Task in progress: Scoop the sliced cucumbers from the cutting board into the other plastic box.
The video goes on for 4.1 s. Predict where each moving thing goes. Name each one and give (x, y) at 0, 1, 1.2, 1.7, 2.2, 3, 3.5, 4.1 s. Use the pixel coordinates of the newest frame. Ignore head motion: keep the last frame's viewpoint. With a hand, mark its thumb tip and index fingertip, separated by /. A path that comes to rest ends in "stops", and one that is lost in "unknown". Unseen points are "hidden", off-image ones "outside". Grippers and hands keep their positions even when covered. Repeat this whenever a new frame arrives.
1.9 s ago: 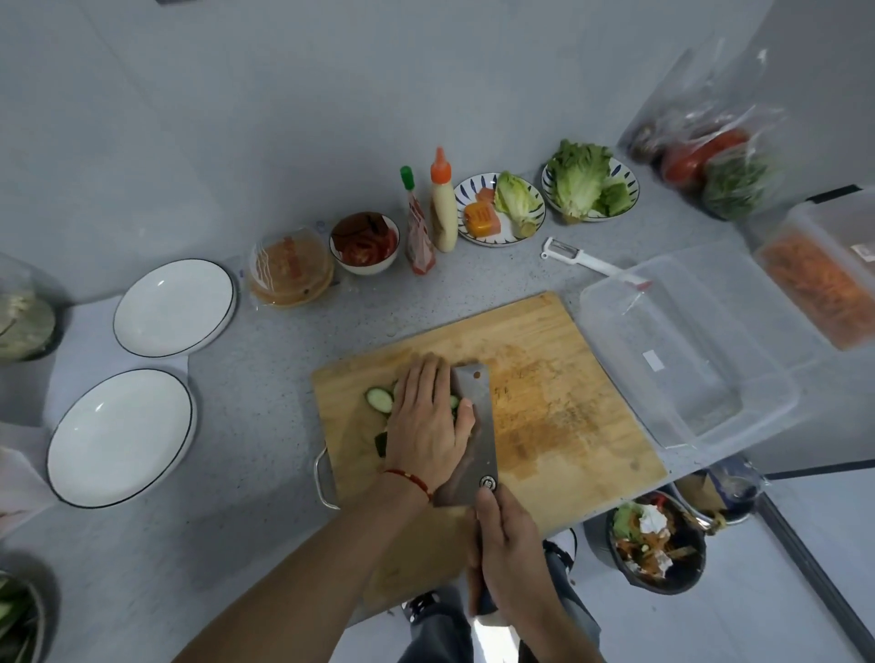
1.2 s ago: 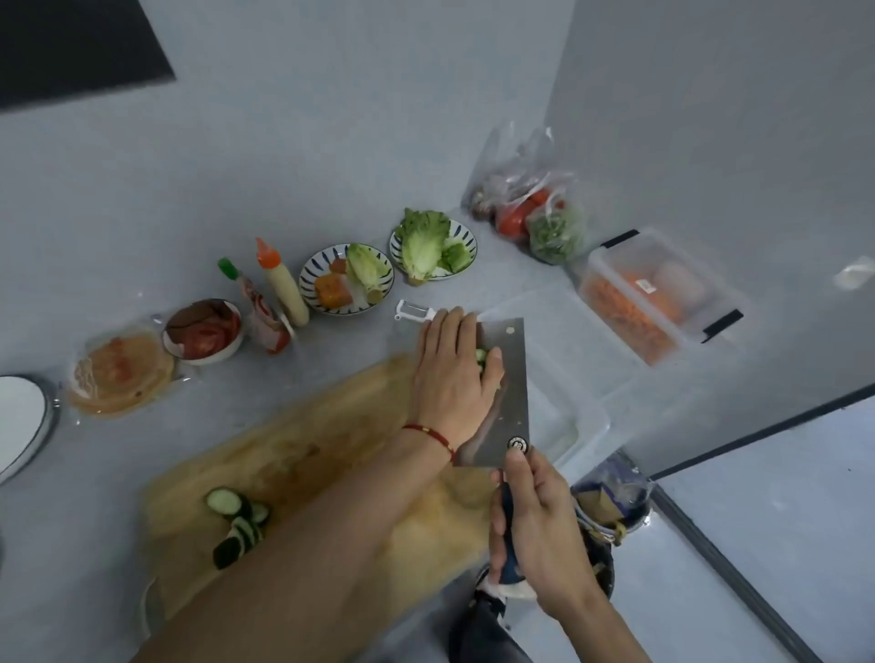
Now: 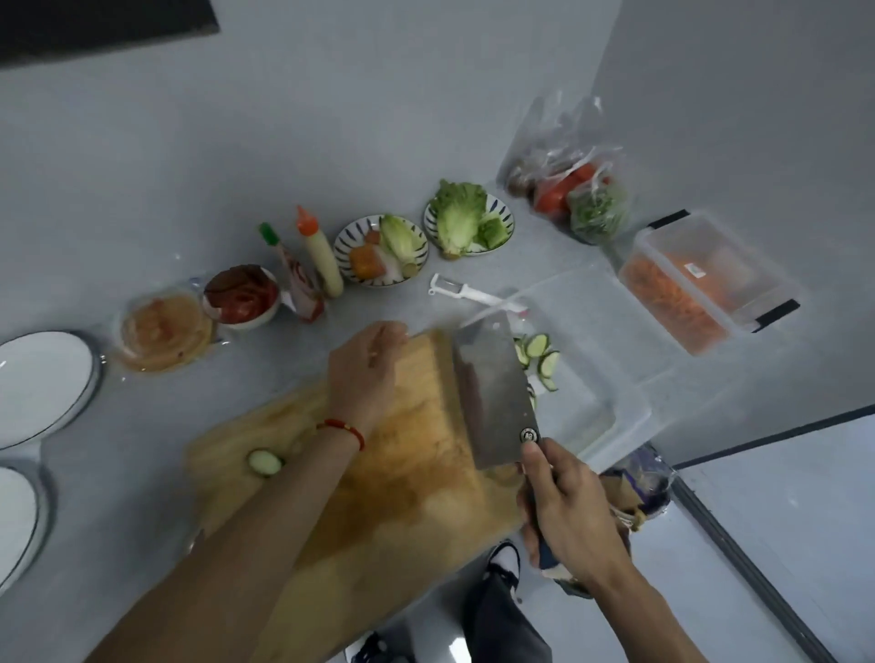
cleaver with blue handle: (500, 407) (338, 512) (412, 465) (578, 368) (617, 372) (546, 355) (589, 379) (614, 388)
bunch of cucumber slices: (265, 462) (314, 470) (392, 415) (535, 332) (510, 347) stops
left hand: (397, 324)/(411, 340) (315, 464)/(292, 432) (398, 407)/(382, 371) (551, 317)/(544, 311) (476, 321)/(485, 303) (469, 330)/(465, 309) (479, 343)/(486, 311) (482, 339)/(484, 315)
right hand: (529, 438)/(521, 481) (327, 560)/(319, 597) (392, 509)/(383, 538) (603, 387)/(590, 422) (670, 384)/(699, 395) (561, 329)/(547, 302) (643, 370)/(632, 363) (665, 407)/(656, 405)

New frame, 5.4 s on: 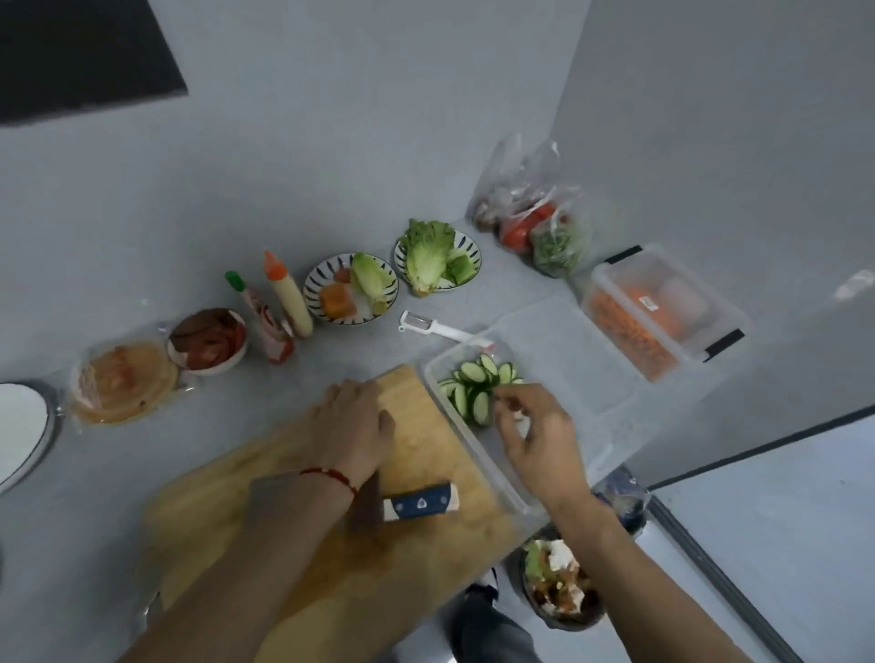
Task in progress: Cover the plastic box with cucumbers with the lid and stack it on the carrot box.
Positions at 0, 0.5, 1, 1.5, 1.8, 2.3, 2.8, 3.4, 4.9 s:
shallow clear plastic box: (499, 417) (499, 417) (499, 417) (499, 417) (499, 417) (499, 417) (499, 417) (499, 417) (686, 286)
clear plastic lid: (567, 355) (576, 353) (572, 352) (578, 346) (525, 399) (518, 415) (514, 418) (519, 431) (690, 273)
bunch of cucumber slices: (474, 392) (474, 392) (474, 392) (474, 392) (474, 392) (474, 392) (474, 392) (474, 392) (638, 264)
bunch of cucumber slices: (477, 376) (477, 376) (477, 376) (477, 376) (477, 376) (477, 376) (477, 376) hidden (633, 249)
left hand: (384, 409)/(379, 394) (533, 315)/(520, 293) (526, 300)/(517, 295) (526, 283)/(527, 282) (461, 325)/(467, 322) (448, 341)/(456, 336) (447, 349)/(461, 341) (470, 336)/(469, 333) (619, 207)/(618, 201)
right hand: (503, 406)/(495, 398) (622, 395)/(622, 403) (625, 380)/(623, 384) (636, 386)/(633, 391) (599, 435)/(602, 440) (582, 464)/(588, 464) (577, 467)/(588, 462) (484, 363)/(498, 335) (750, 327)/(733, 329)

